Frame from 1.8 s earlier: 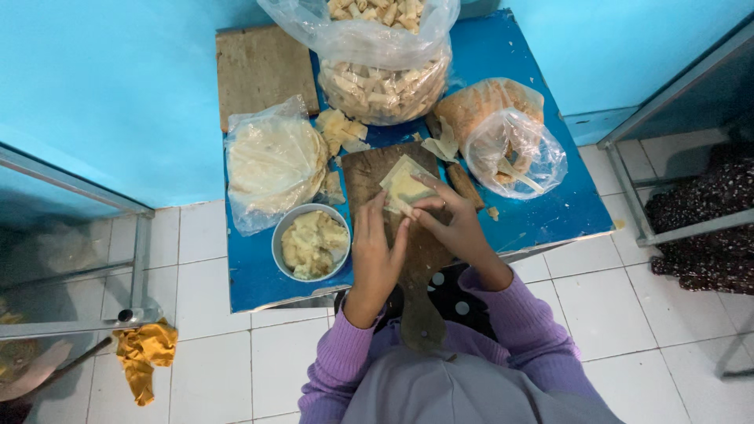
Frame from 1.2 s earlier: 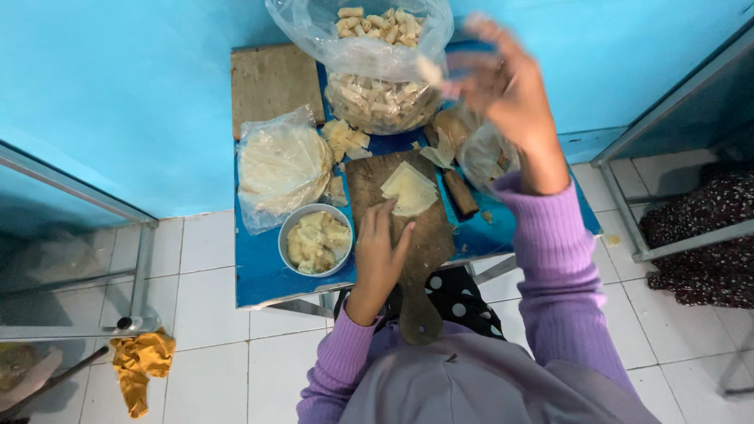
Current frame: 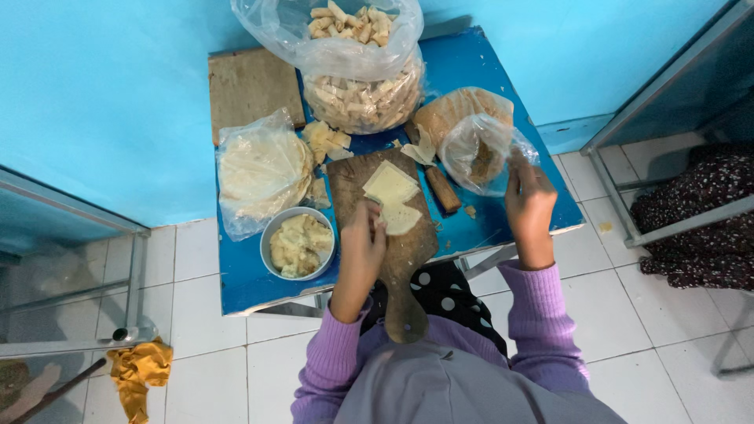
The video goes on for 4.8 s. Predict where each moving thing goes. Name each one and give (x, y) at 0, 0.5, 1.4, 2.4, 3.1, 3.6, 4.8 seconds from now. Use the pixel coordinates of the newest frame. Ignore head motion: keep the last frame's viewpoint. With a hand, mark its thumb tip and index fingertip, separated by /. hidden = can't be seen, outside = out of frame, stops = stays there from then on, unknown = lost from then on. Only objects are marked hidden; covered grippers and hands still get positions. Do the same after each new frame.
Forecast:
triangular pastry wrapper: (399, 219) (398, 239) (395, 238) (399, 239) (394, 232) stops
small white plastic spoon: (491, 174) (495, 175) (411, 234) (490, 174) stops
left hand: (381, 220)/(376, 211) (384, 248)/(378, 232) (379, 248)/(364, 223) (387, 251)/(388, 240) (393, 252)/(390, 239) (392, 261)/(393, 246) (386, 245)/(389, 237)
right hand: (515, 166)/(515, 149) (520, 173)/(527, 153) (446, 238)/(452, 221) (426, 246)/(430, 225) (404, 246)/(406, 221) (408, 259)/(398, 237) (401, 241)/(393, 211)

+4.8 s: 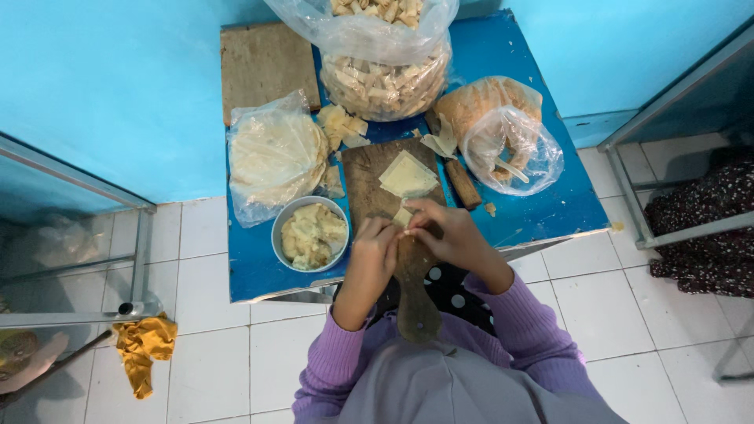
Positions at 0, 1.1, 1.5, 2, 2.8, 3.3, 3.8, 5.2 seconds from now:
triangular pastry wrapper: (403, 220) (401, 213) (402, 211) (438, 194) hidden hidden hidden hidden
triangular pastry wrapper: (408, 175) (408, 175) (408, 175) (408, 175) (408, 175) (414, 175) (420, 216) (409, 236)
small white plastic spoon: (511, 170) (511, 170) (511, 170) (510, 169) (508, 168) (502, 168) (500, 163) (531, 180)
left hand: (397, 237)/(400, 229) (392, 210)/(389, 202) (405, 220)/(390, 194) (406, 217)/(389, 193) (396, 189)/(382, 175) (396, 179)/(390, 173) (403, 216)/(392, 206) (390, 241)/(381, 216)
right hand: (412, 233)/(406, 203) (409, 219)/(399, 195) (414, 217)/(411, 180) (457, 203)/(427, 155) (513, 178)/(530, 159) (507, 175)/(522, 154) (505, 168)/(520, 144) (560, 182)/(577, 171)

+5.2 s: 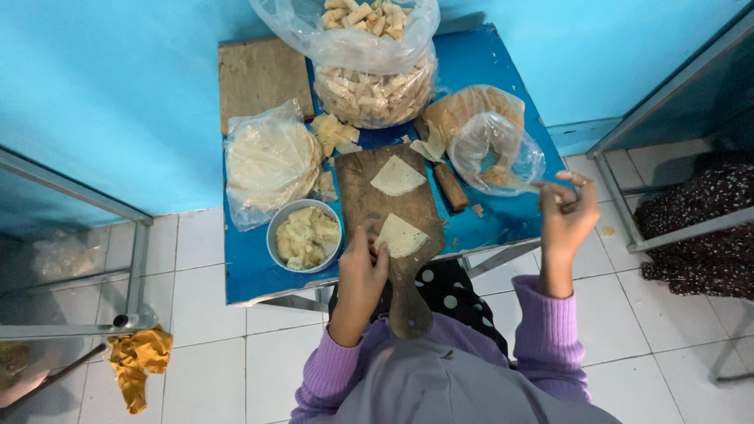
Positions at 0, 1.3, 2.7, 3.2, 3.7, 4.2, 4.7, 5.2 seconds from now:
small white plastic spoon: (518, 183) (518, 185) (499, 172) stops
left hand: (384, 244)/(375, 220) (380, 243)/(383, 235) (395, 250)/(400, 241) (395, 251)/(399, 241) (397, 258)/(399, 244) (395, 240)/(394, 236) (392, 249)/(392, 240) (389, 230)/(392, 226)
right hand: (547, 185)/(562, 174) (538, 193)/(554, 190) (419, 243)/(435, 201) (409, 254)/(415, 217) (413, 248)/(412, 220) (411, 238)/(409, 211) (408, 244)/(403, 214) (406, 229)/(398, 204)

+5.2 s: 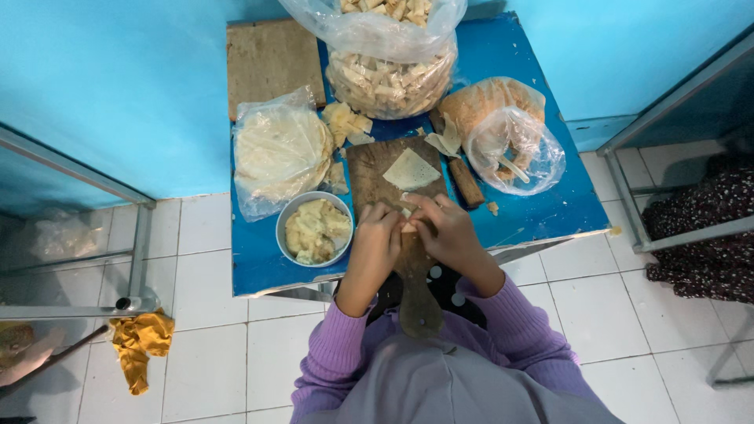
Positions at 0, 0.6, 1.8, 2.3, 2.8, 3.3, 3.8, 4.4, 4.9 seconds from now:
triangular pastry wrapper: (411, 171) (411, 171) (411, 171) (415, 168) (428, 169) (410, 232) (409, 238) stops
small white plastic spoon: (514, 168) (514, 168) hidden (508, 168) (512, 171) (515, 167) (515, 168) (436, 223) (426, 232)
left hand: (397, 224)/(401, 220) (397, 218)/(396, 214) (406, 185)/(393, 171) (398, 167)/(389, 152) (414, 152)/(413, 133) (387, 231)/(382, 212) (390, 238)/(381, 215) (391, 239)/(384, 220) (389, 235)/(379, 213)
right hand: (415, 223)/(408, 198) (411, 218)/(406, 198) (470, 68)/(501, 1) (512, 179)/(533, 158) (514, 164)/(532, 146) (517, 166)/(536, 136) (532, 161)/(551, 137) (467, 222)/(474, 197) (454, 232)/(463, 209)

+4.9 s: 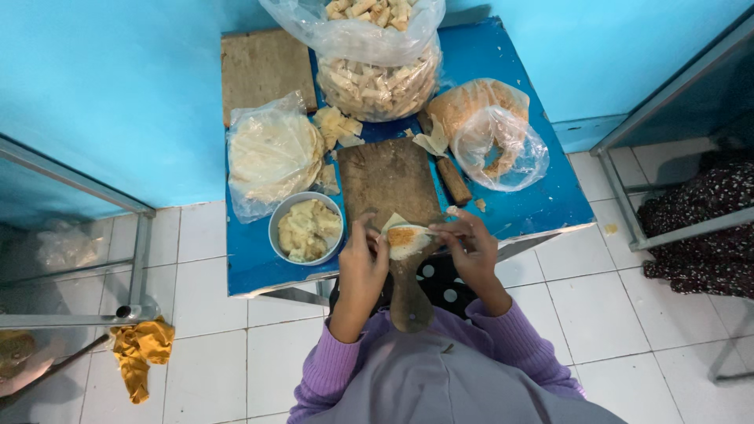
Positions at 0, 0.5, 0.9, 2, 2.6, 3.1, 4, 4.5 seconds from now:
small white plastic spoon: (418, 231) (499, 184) (499, 173) stops
left hand: (382, 235)/(372, 213) (378, 237)/(376, 227) (382, 250)/(387, 241) (400, 248)/(402, 236) (397, 251)/(400, 238) (400, 261)/(400, 244) (398, 246)/(400, 238) (391, 234)/(392, 231)
right hand: (446, 231)/(455, 208) (528, 196)/(549, 176) (440, 236)/(452, 204) (421, 240)/(430, 198) (413, 253)/(413, 223) (420, 239)/(419, 213) (411, 243)/(404, 214) (409, 234)/(405, 221)

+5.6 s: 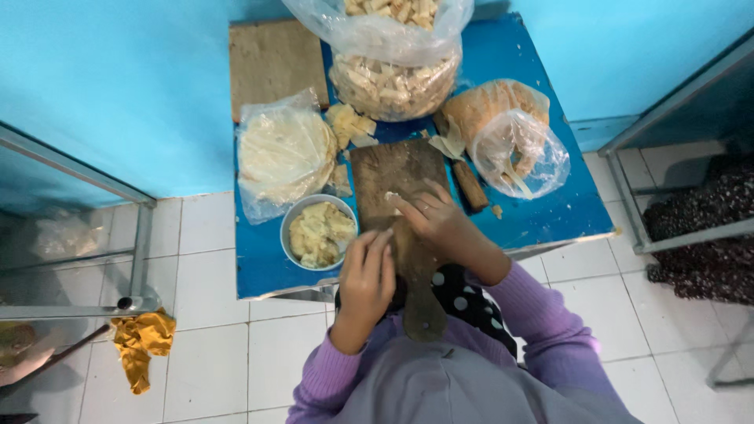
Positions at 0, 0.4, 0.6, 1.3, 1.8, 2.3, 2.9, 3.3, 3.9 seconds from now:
triangular pastry wrapper: (397, 207) (390, 1) hidden hidden hidden hidden hidden hidden hidden
clear plastic wrapper cover: (283, 154) (283, 154) (283, 154) (286, 150) (235, 144) (228, 151) (235, 152) stops
left hand: (386, 250)/(387, 231) (305, 219)/(300, 204) (301, 207)/(297, 192) (321, 196)/(307, 167) (225, 177)/(221, 181) (218, 189)/(218, 195) (224, 189)/(223, 195) stops
right hand: (411, 224)/(394, 198) (432, 59)/(434, 10) (435, 136)/(409, 106) (432, 147)/(409, 112) (316, 189)/(287, 160) (309, 176)/(267, 155) (307, 198)/(267, 160) (302, 195)/(264, 162) (309, 189)/(261, 169)

